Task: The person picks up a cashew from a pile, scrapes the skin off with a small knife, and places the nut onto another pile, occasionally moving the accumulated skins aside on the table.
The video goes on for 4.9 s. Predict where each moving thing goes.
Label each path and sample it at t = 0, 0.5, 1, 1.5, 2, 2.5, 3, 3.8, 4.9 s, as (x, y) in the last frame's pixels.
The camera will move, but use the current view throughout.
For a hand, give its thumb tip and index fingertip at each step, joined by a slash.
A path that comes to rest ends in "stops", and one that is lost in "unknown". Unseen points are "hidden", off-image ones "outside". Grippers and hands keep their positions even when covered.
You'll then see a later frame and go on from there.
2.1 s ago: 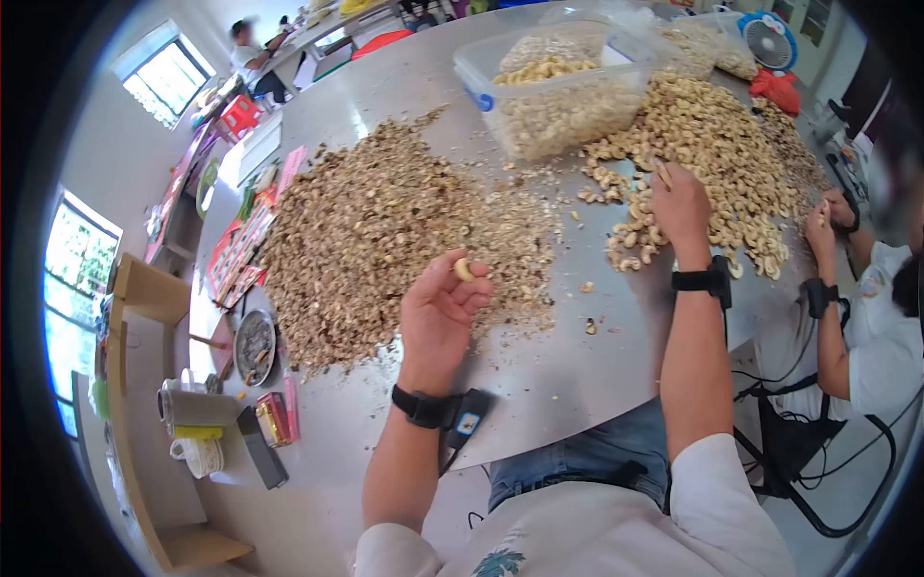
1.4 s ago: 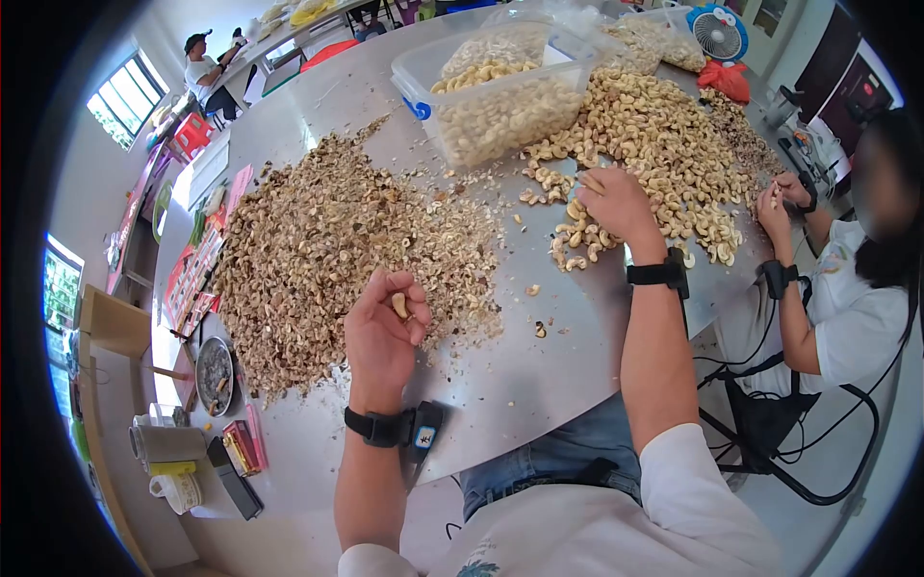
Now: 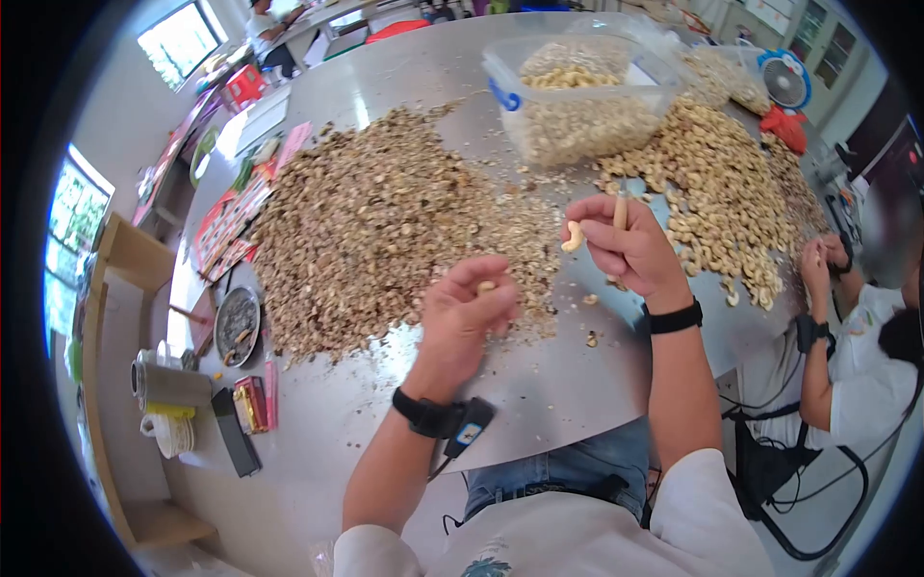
small wooden-handled knife: (621, 209) (556, 242) (568, 242) (670, 212) (652, 213) (619, 220) (552, 248) (512, 266) (511, 260)
cashew nut: (573, 237) (498, 268) (493, 270) (481, 283) (461, 299) (482, 307) (476, 294) (447, 286) (444, 283)
cashew nut: hidden hidden hidden hidden hidden (600, 235) (510, 275) (481, 262) (482, 262)
left hand: (510, 288)/(505, 264) (493, 278)/(489, 254) (484, 271)/(491, 250) (477, 269)/(488, 253) (467, 263)/(484, 261) (490, 272)/(498, 274) (519, 292)/(508, 256) (489, 283)/(471, 245) (481, 280)/(474, 249)
right hand: (587, 224)/(573, 217) (518, 274)/(509, 261) (531, 267)/(525, 257) (665, 220)/(674, 219) (642, 224)/(646, 227) (604, 230)/(608, 224) (520, 270)/(516, 266) (520, 280)/(532, 276) (517, 276)/(530, 273)

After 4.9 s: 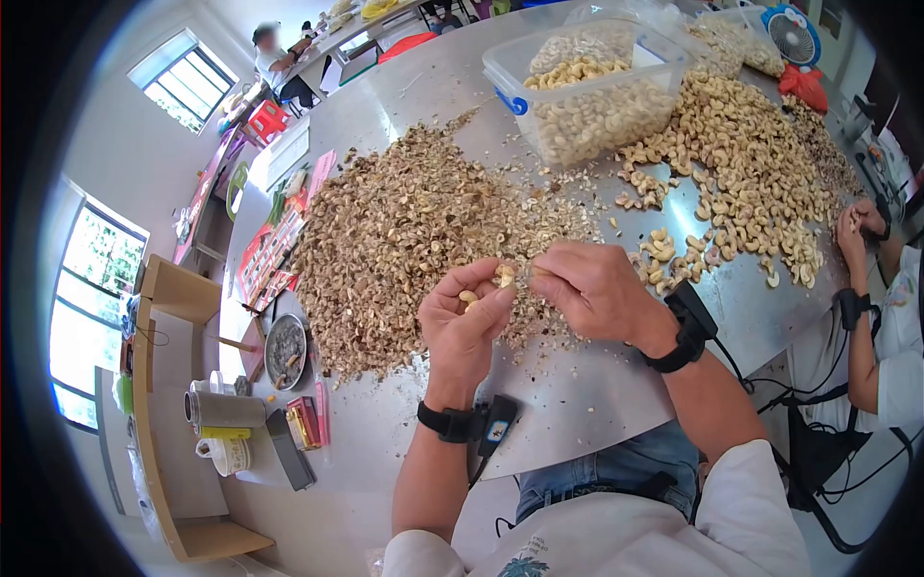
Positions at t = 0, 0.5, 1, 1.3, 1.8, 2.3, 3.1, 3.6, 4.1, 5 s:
small wooden-handled knife: (531, 270) (526, 277) (531, 276) (534, 258) (533, 280) (534, 265) (534, 273) (536, 259) (566, 256) (535, 275)
cashew nut: (469, 299) (465, 298) (472, 302) (471, 298) (472, 299) hidden hidden (488, 323) (495, 327) hidden
left hand: (504, 292)/(495, 262) (503, 293)/(489, 258) (512, 297)/(503, 265) (507, 292)/(502, 265) (510, 294)/(503, 266) (492, 287)/(503, 266) (496, 284)/(507, 270) (492, 288)/(501, 272) (504, 287)/(514, 278) (514, 283)/(520, 274)
right hand: (538, 285)/(552, 280) (534, 291)/(545, 284) (541, 289)/(552, 285) (538, 267)/(547, 262) (538, 291)/(548, 283) (538, 275)/(545, 269) (541, 284)/(545, 276) (543, 272)/(547, 264) (549, 261)/(558, 262) (542, 286)/(545, 278)

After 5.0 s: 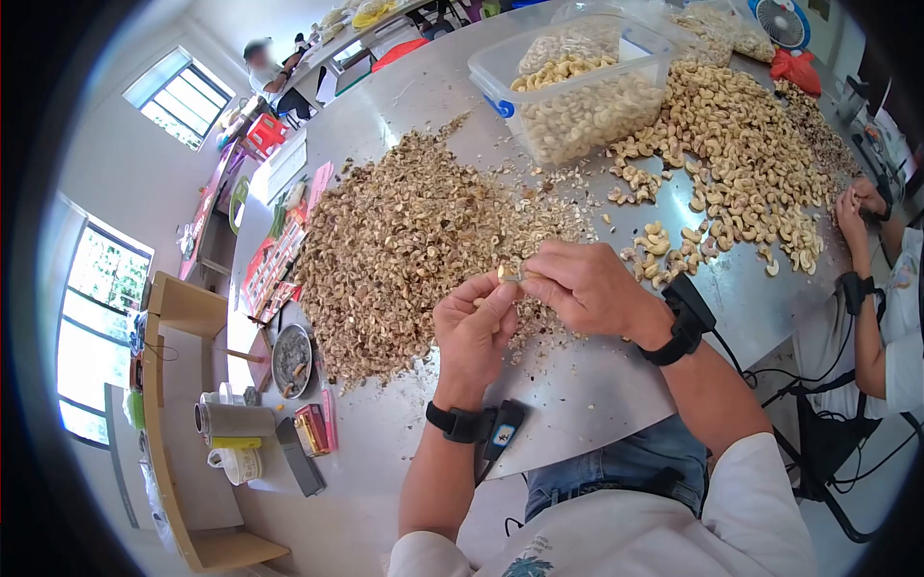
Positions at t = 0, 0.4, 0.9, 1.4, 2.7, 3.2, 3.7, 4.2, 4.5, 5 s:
small wooden-handled knife: (525, 276) (519, 276) (527, 264) (554, 241) (558, 258) (551, 278) (553, 249) (524, 268) (522, 271) (528, 261)
cashew nut: (507, 271) (502, 274) (499, 272) (500, 279) (524, 290) (516, 282) (494, 279) (485, 274) stops
left hand: (505, 284)/(512, 275) (503, 285)/(506, 277) (497, 283)/(504, 270) (493, 285)/(512, 279) (528, 302)/(526, 288) (519, 295)/(517, 283) (496, 287)/(496, 278) (479, 282)/(481, 270) (485, 283)/(488, 273) (481, 282)/(491, 275)
right hand: (532, 286)/(536, 277) (528, 282)/(531, 276) (532, 278)/(543, 276) (560, 236)/(570, 246) (539, 276)/(552, 280) (540, 293)/(546, 290) (542, 257)/(553, 261) (527, 278)/(537, 275) (524, 286)/(536, 285) (533, 270)/(542, 268)

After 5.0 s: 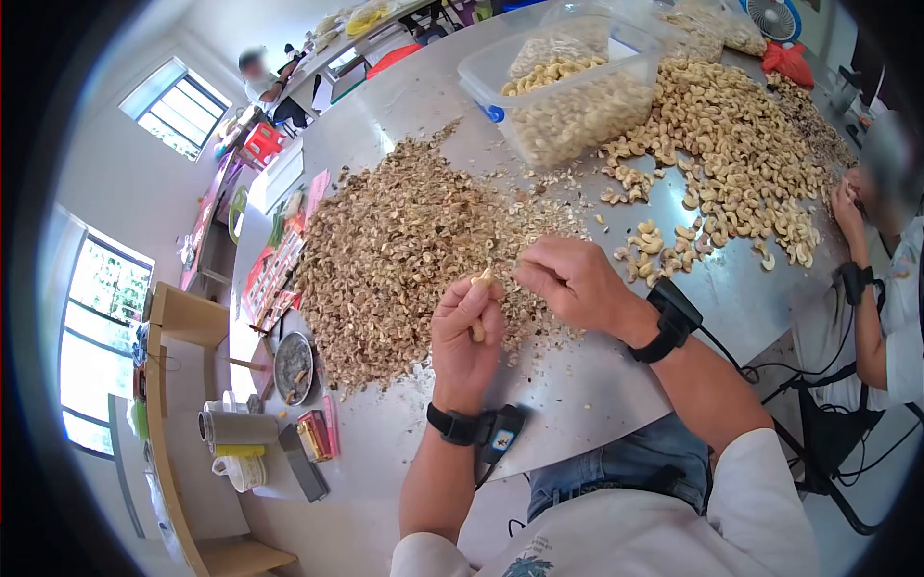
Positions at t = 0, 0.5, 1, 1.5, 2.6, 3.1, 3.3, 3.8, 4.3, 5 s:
small wooden-handled knife: (520, 264) (640, 206) (717, 170) (678, 216) (550, 264) (555, 262) (559, 262) (550, 278) stops
cashew nut: (482, 277) (488, 278) (483, 302) (483, 307) hidden hidden hidden hidden hidden hidden
left hand: (474, 286)/(484, 278) (472, 285)/(486, 281) (473, 293)/(488, 288) (471, 287)/(487, 285) (501, 286)/(510, 265) (513, 293)/(517, 267) (514, 295)/(520, 270) (509, 293)/(520, 272) (511, 292)/(515, 273) (512, 295)/(511, 272)
right hand: (524, 273)/(533, 270) (527, 265)/(536, 265) (710, 171)/(719, 179) (678, 230)/(684, 222) (526, 291)/(527, 280) (525, 279)/(526, 287) (529, 283)/(527, 288) (530, 286)/(535, 284) (545, 293)/(545, 286) (534, 285)/(536, 284)

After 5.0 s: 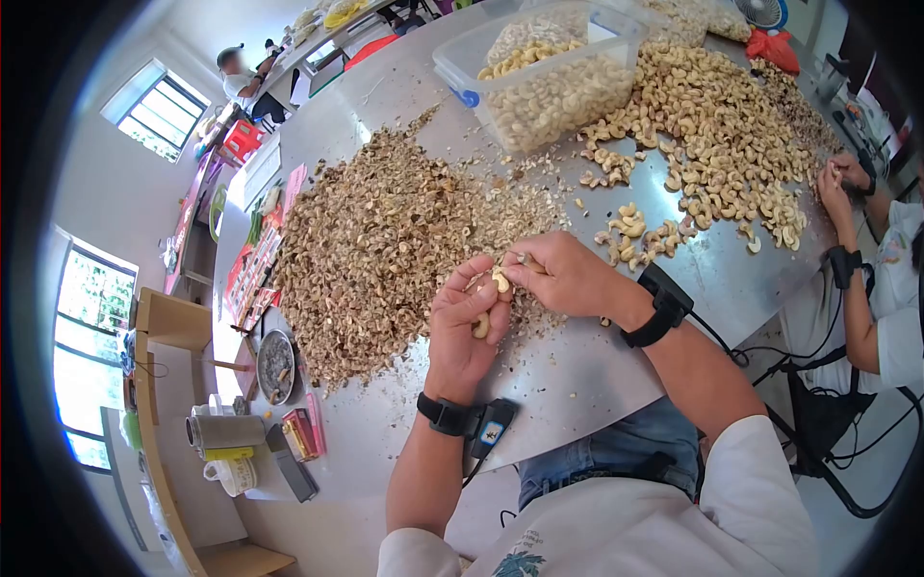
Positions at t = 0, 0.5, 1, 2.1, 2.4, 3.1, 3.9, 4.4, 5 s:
small wooden-handled knife: (528, 263) (529, 265) (532, 264) (635, 169) (666, 184) (574, 223) (527, 255) (499, 274) (504, 270)
cashew nut: hidden hidden hidden hidden hidden (547, 264) (494, 275) (484, 274) (481, 277)
left hand: (489, 283)/(488, 259) (494, 281)/(497, 261) (491, 277)/(494, 274) (448, 273)/(465, 257) (455, 275)/(472, 269) (515, 297)/(512, 266) (501, 284)/(492, 278) (492, 283)/(481, 273) (490, 285)/(475, 278)
right hand: (511, 271)/(514, 271) (517, 270)/(510, 258) (518, 275)/(511, 269) (624, 168)/(634, 172) (655, 194)/(667, 197) (553, 250)/(551, 247) (518, 253)/(532, 250) (509, 285)/(519, 277) (509, 279)/(514, 273)

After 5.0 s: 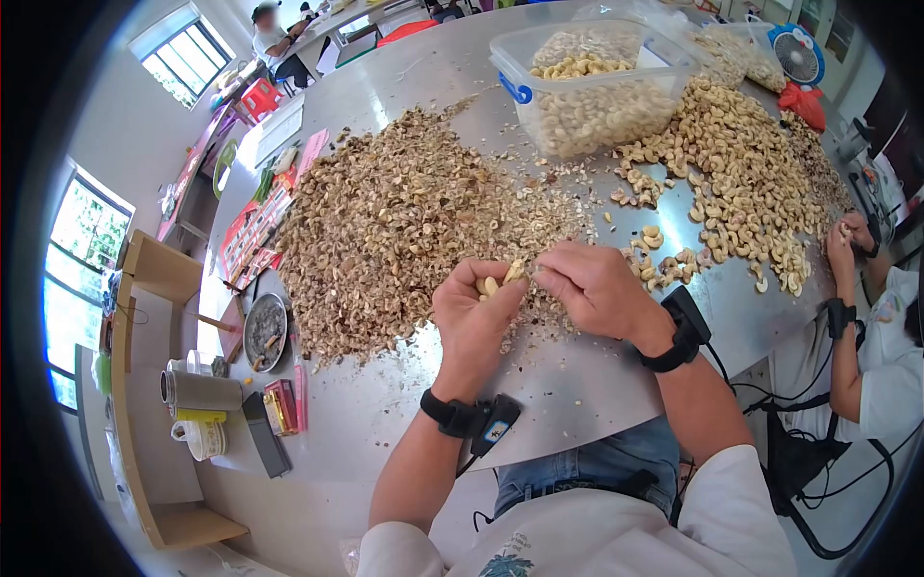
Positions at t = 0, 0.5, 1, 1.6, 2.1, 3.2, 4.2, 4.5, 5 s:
small wooden-handled knife: (540, 268) (563, 253) (547, 265) (540, 270) (542, 275) (551, 273) (572, 250) (565, 255) (557, 259)
cashew nut: (514, 271) (519, 275) (512, 266) (512, 261) (510, 274) (517, 275) (525, 270) (533, 273) (526, 260)
left hand: (522, 281)/(508, 272) (528, 286)/(517, 275) (501, 268)/(502, 249) (509, 275)/(506, 245) (514, 282)/(499, 235) (518, 288)/(491, 231) (513, 281)/(505, 247) (525, 278)/(521, 255) (523, 280)/(516, 253)
right hand: (544, 278)/(549, 273) (551, 261)/(554, 256) (534, 282)/(533, 278) (539, 283)/(533, 259) (542, 290)/(536, 272) (543, 283)/(542, 271) (552, 257)/(562, 266) (551, 266)/(548, 272) (543, 272)/(539, 274)

